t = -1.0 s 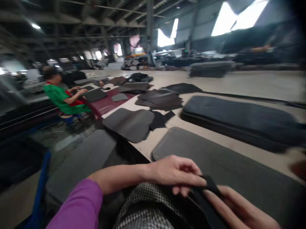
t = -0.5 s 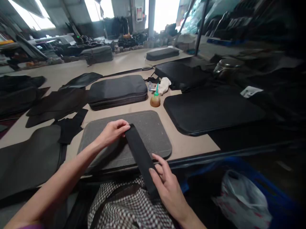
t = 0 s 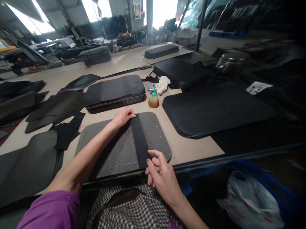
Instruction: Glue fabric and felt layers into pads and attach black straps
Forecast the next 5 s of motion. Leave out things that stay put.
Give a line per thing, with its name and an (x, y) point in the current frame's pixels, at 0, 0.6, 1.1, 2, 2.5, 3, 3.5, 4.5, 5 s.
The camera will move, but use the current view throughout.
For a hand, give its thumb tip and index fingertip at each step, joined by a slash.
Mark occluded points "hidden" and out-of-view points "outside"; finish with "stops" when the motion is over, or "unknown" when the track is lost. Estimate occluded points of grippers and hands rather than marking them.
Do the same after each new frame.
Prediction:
black strap: hidden hidden hidden hidden hidden (81, 121) (52, 115) (26, 167) (67, 215)
left hand: (135, 115)/(132, 116) (135, 115)/(135, 115) (135, 119)/(134, 117) (78, 125)/(75, 122) (82, 121)/(80, 120) (83, 122)/(82, 121) (33, 111)/(34, 110) (5, 164)/(22, 157) (54, 178)/(70, 169)
right hand: (148, 159)/(146, 153) (147, 158)/(147, 154) (144, 160)/(144, 158) (131, 167)/(133, 158) (125, 165)/(126, 158) (127, 164)/(129, 157) (120, 170)/(120, 163) (52, 167)/(56, 157) (57, 183)/(60, 182)

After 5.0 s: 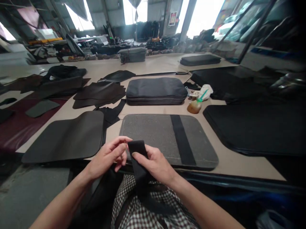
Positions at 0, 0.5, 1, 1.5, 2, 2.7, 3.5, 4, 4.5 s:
black strap: (142, 181) (143, 144) (144, 135) (143, 135) (140, 136) (141, 136) (145, 140) (147, 142) (147, 142)
black fabric sheet with printed lettering: (256, 128) (256, 128) (256, 128) (256, 128) (256, 128) (256, 128) (256, 128) (256, 128) outside
left hand: (129, 147)/(133, 145) (137, 117)/(136, 121) (142, 114)/(140, 115) (142, 115)/(143, 115) (144, 119)/(142, 118) (143, 121)/(142, 117) (143, 125)/(142, 118) (161, 116)/(163, 112) (206, 124)/(203, 121)
right hand: (134, 153)/(129, 153) (149, 152)/(147, 139) (147, 147)/(144, 144) (146, 148)/(146, 147) (141, 154)/(141, 154) (141, 154)/(139, 157) (158, 163)/(157, 165) (239, 136)/(240, 135) (254, 131)/(247, 132)

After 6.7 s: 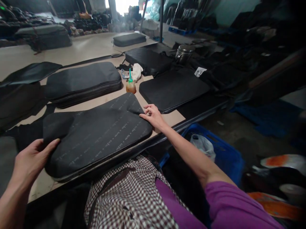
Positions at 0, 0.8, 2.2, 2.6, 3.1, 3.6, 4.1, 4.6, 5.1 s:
black fabric sheet with printed lettering: (98, 135) (110, 128) (113, 130) (115, 131) stops
dark gray felt sheet: (7, 159) (7, 159) (7, 159) (7, 159) (7, 159) (7, 159) outside hidden outside
right hand: (140, 115)/(145, 116) (140, 117)/(145, 117) (138, 117)/(142, 111) (125, 113)/(124, 103) (121, 116)/(121, 105) (121, 115)/(121, 105) (121, 115)/(121, 104) (116, 114)/(114, 104) (118, 94)/(113, 99)

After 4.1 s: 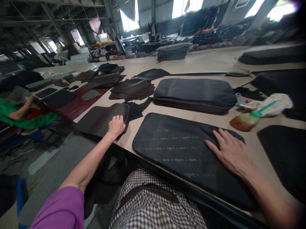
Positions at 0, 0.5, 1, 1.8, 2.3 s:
dark gray felt sheet: (101, 120) (101, 103) (170, 97) (186, 146) (185, 146)
left hand: (123, 123)/(123, 120) (105, 87)/(103, 87) (124, 79)/(125, 76) (146, 126)/(141, 126) (145, 127)/(140, 127)
right hand: (208, 143)/(214, 132) (209, 140)/(212, 128) (252, 129)/(226, 127) (242, 160)/(252, 155) (241, 162)/(253, 157)

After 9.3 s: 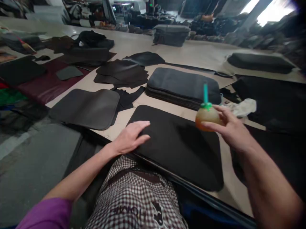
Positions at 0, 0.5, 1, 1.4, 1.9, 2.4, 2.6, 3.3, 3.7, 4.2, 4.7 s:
glue bottle with green nozzle: (207, 118) (156, 123) (143, 126) (142, 126) (146, 117) (158, 106) (176, 110) (264, 150) (292, 194) (264, 217) (174, 162)
left hand: (147, 136)/(149, 124) (164, 155)/(163, 136) (164, 155)/(163, 137) (164, 156)/(162, 137) (164, 155)/(163, 136) (163, 154)/(163, 136) (163, 154)/(163, 137) (162, 153)/(166, 138) (162, 153)/(166, 138) (161, 148)/(162, 137) (149, 120)/(157, 123)
right hand: (204, 122)/(209, 107) (158, 120)/(158, 115) (141, 131)/(146, 116) (140, 131)/(145, 117) (143, 121)/(147, 108) (154, 109)/(161, 100) (172, 112)/(179, 104) (252, 147)/(272, 145) (284, 190)/(302, 184) (262, 216)/(275, 208) (172, 163)/(181, 153)

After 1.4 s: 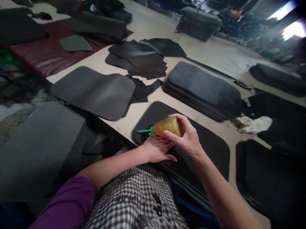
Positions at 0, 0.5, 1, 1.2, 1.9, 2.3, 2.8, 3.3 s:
glue bottle with green nozzle: (165, 128) (170, 117) (184, 108) (204, 116) (285, 174) (304, 221) outside (194, 171)
left hand: (178, 161)/(176, 140) (179, 160)/(178, 139) (179, 159)/(179, 140) (178, 159)/(179, 141) (174, 156)/(181, 142) (175, 157)/(181, 142) (176, 153)/(176, 140) (174, 122)/(176, 125)
right hand: (163, 133)/(169, 118) (166, 122)/(173, 108) (179, 110)/(189, 101) (199, 117)/(209, 110) (273, 170)/(295, 171) (299, 217)/outside outside/(283, 228) (193, 172)/(202, 164)

